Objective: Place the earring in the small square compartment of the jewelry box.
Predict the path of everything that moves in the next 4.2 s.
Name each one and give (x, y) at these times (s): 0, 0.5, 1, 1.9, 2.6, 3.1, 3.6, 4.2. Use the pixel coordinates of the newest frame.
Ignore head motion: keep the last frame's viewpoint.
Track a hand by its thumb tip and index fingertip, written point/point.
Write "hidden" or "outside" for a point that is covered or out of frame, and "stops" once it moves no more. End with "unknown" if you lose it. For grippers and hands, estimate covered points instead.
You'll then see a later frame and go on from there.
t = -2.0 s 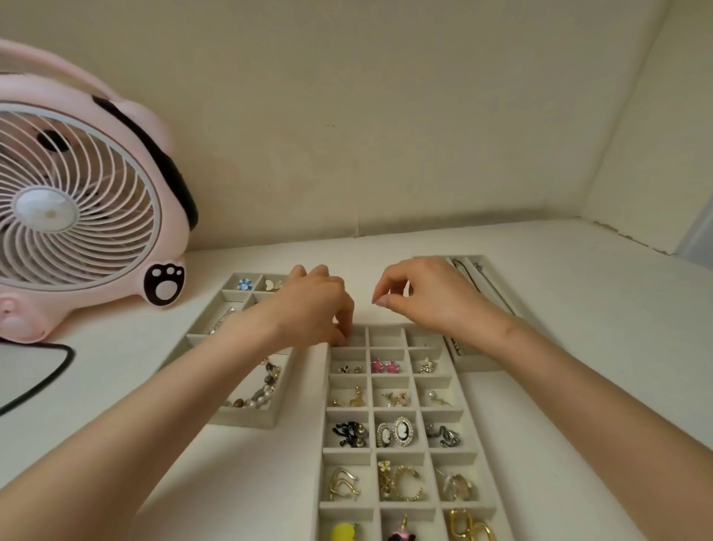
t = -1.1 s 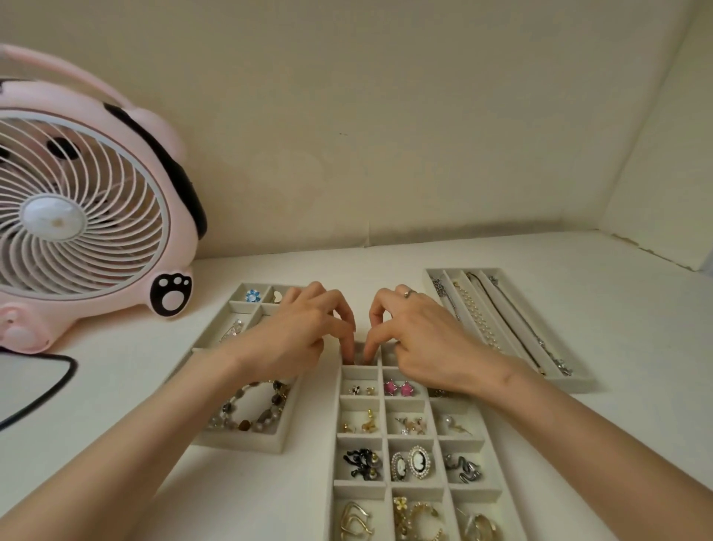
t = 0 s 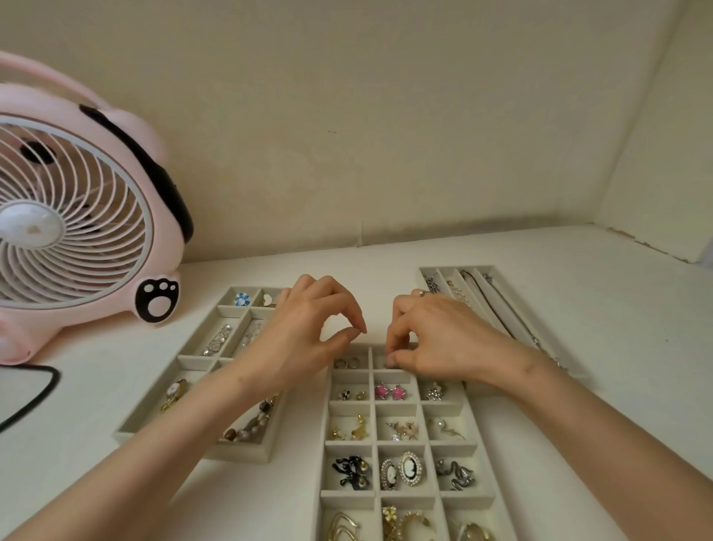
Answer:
small gold earring: (392, 363) (413, 328) (416, 323) (411, 330) (414, 325) (410, 311) (406, 311) hidden
left hand: (364, 327)/(367, 329) (391, 357)/(393, 354) (384, 324)/(399, 332) (385, 349)/(397, 357) (401, 350)/(398, 345) (410, 331)/(397, 311) (418, 319)/(408, 303) (403, 343)/(411, 344)
right hand: (377, 355)/(382, 356) (403, 317)/(409, 326) (408, 310)/(413, 320) (402, 318)/(407, 327) (406, 314)/(410, 321) (404, 300)/(406, 310) (405, 302)/(402, 314) (411, 311)/(411, 314)

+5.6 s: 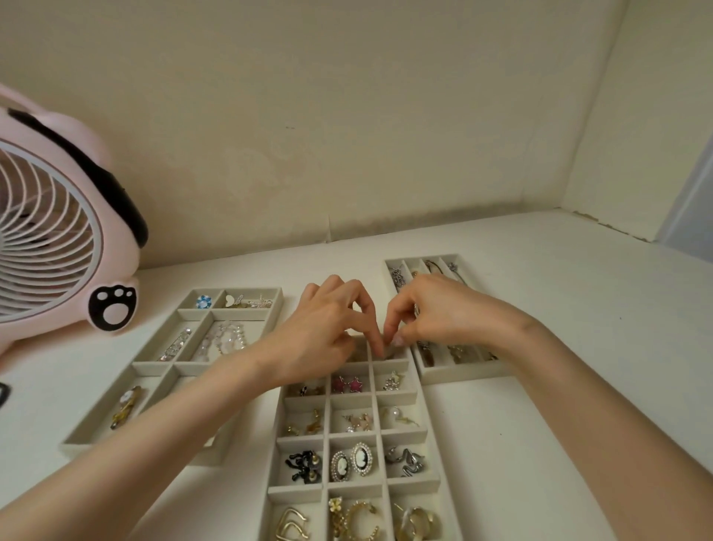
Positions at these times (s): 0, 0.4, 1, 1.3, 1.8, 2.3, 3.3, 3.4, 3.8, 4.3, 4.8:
tiny metal stud earring: (389, 356) (389, 356) (389, 356) (389, 356) (389, 356) (387, 344) (382, 320) (380, 316) (379, 317) (380, 330) (380, 343)
left hand: (353, 337)/(391, 353) (358, 324)/(380, 331) (392, 344)/(386, 339) (399, 352)/(392, 342) (392, 334)/(390, 321) (368, 307)/(370, 305) (388, 331)/(375, 311) (392, 329)/(371, 308) (386, 320)/(380, 311) (394, 340)/(396, 340) (392, 328)/(403, 331)
right hand: (385, 342)/(378, 341) (381, 348)/(380, 346) (384, 345)/(378, 345) (396, 309)/(396, 309) (390, 304)/(389, 306) (372, 352)/(369, 347) (377, 306)/(376, 317) (377, 305)/(375, 316) (377, 301)/(373, 311) (386, 287)/(381, 291) (386, 280)/(381, 287)

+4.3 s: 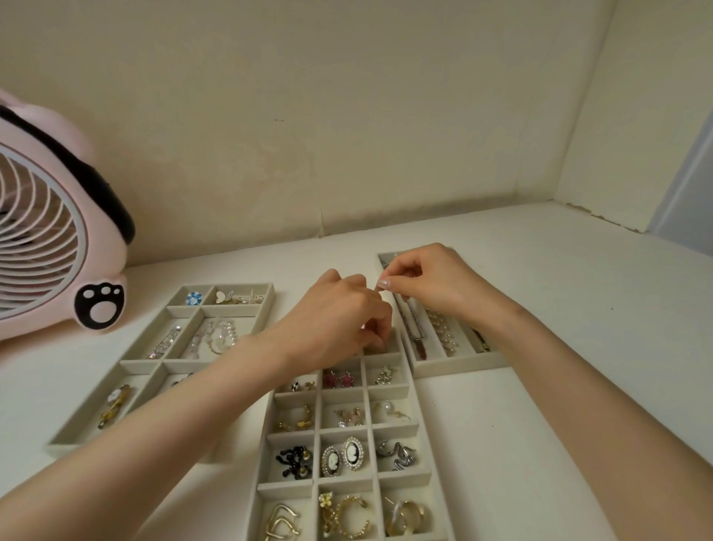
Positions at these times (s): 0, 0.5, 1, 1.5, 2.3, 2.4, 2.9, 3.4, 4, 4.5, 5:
tiny metal stud earring: (372, 324) (373, 337) (373, 350) (373, 350) (373, 350) (373, 350) (373, 350) (373, 350) (373, 350) (373, 350) hidden
black and white stud earring: (309, 386) (309, 386) (309, 386) (309, 386) (311, 379) (309, 366) (307, 305) (304, 301) (309, 300) (309, 307) (297, 362)
left hand: (386, 334)/(388, 334) (384, 322)/(396, 325) (357, 316)/(360, 308) (306, 359)/(296, 353) (290, 347)/(283, 343) (293, 348)/(289, 343) (295, 311)/(315, 326) (296, 309)/(312, 314) (306, 302)/(308, 306) (308, 307)/(311, 311) (273, 308)/(267, 317)
right hand: (378, 281)/(373, 285) (377, 274)/(373, 281) (374, 279)/(369, 285) (313, 351)/(308, 352) (300, 366)/(301, 370) (300, 359)/(303, 361) (308, 300)/(306, 306) (310, 295)/(299, 295) (314, 299)/(314, 296) (313, 307)/(308, 300) (297, 361)/(286, 359)

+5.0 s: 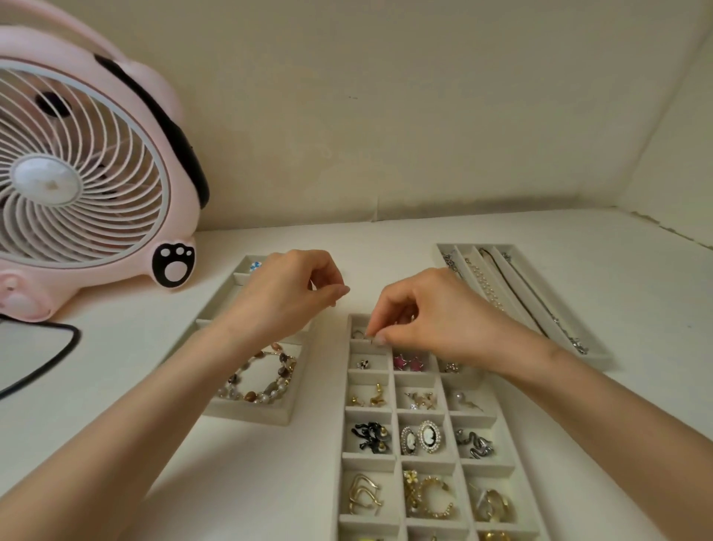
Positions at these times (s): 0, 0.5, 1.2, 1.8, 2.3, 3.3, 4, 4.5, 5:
black and white stud earring: (372, 340) (378, 364) stops
pearl star earring: (451, 365) (451, 365) (451, 365) (451, 365) (455, 365) (483, 320) (480, 318) stops
left hand: (349, 284)/(343, 293) (350, 279)/(339, 289) (365, 306)/(367, 308) (385, 329)/(387, 328) (398, 319)/(400, 321) (468, 341)/(469, 340) (457, 349)/(462, 355) (460, 345)/(453, 343) (465, 334)/(473, 340)
right hand: (372, 339)/(364, 335) (374, 352)/(365, 352) (407, 347)/(408, 343) (432, 347)/(434, 340) (445, 359)/(438, 352) (471, 313)/(484, 309) (469, 309)/(481, 307) stops

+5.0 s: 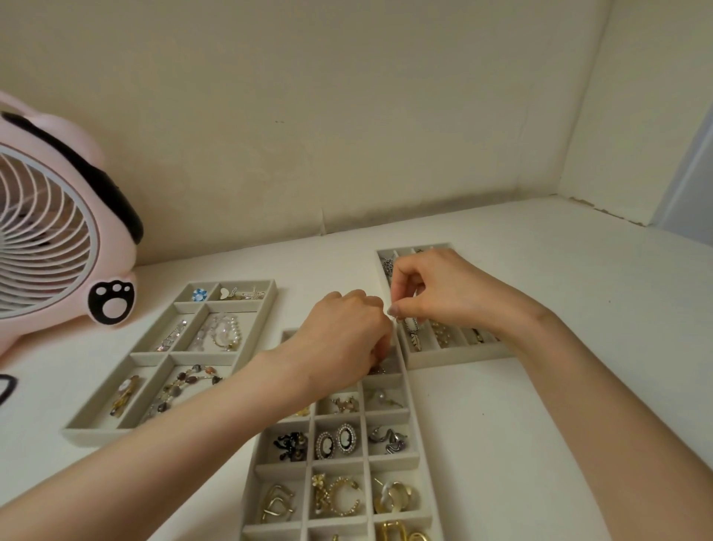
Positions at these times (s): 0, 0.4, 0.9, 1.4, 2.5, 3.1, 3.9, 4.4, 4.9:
pearl star earring: (396, 319) (394, 320) (393, 325) (380, 319) (353, 307) (348, 302) (384, 348) (386, 366) (384, 373)
left hand: (386, 336)/(397, 340) (350, 339)/(388, 351) (341, 343)/(387, 362) (357, 324)/(365, 315) (349, 314)/(348, 313) (343, 307)/(348, 309) (342, 310)/(346, 317) (316, 321)/(345, 314) (325, 344)/(368, 352)
right hand: (389, 311)/(395, 308) (388, 312)/(395, 309) (385, 316)/(391, 311) (375, 317)/(369, 315) (357, 305)/(350, 287) (350, 307)/(353, 301) (380, 347)/(382, 346) (388, 363)/(387, 362) (392, 365)/(389, 365)

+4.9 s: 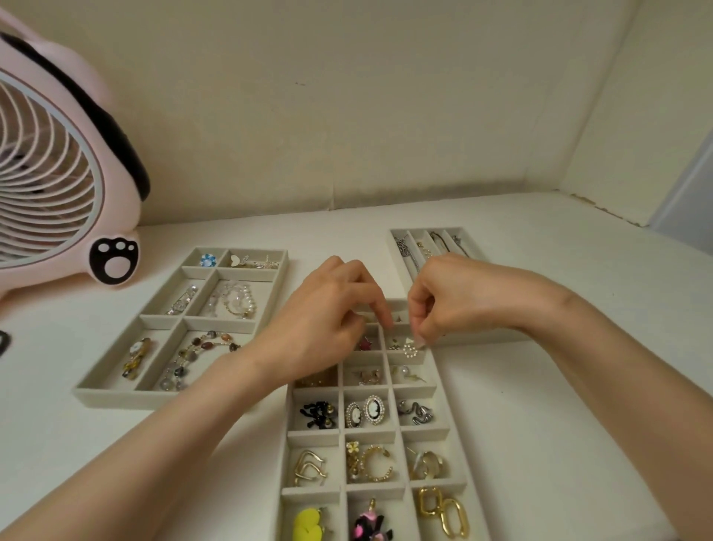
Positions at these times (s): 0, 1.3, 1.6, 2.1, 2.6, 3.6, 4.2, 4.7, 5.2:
pearl star earring: (410, 349) (411, 331) (413, 355) (411, 344) (402, 344) (404, 332) (412, 350) (415, 345) (416, 334)
left hand: (353, 316)/(395, 327) (342, 333)/(393, 339) (343, 334)/(392, 341) (346, 331)/(392, 340) (342, 306)/(374, 312) (406, 321)/(402, 319) (411, 339)/(412, 337) (415, 342)/(410, 341) (426, 342)/(412, 342)
right hand: (416, 342)/(414, 342) (415, 324)/(414, 326) (409, 354)/(412, 351) (413, 329)/(409, 336) (403, 316)/(398, 330) (406, 330)/(409, 327) (413, 344)/(416, 342) (412, 339)/(415, 339) (415, 330)/(418, 329)

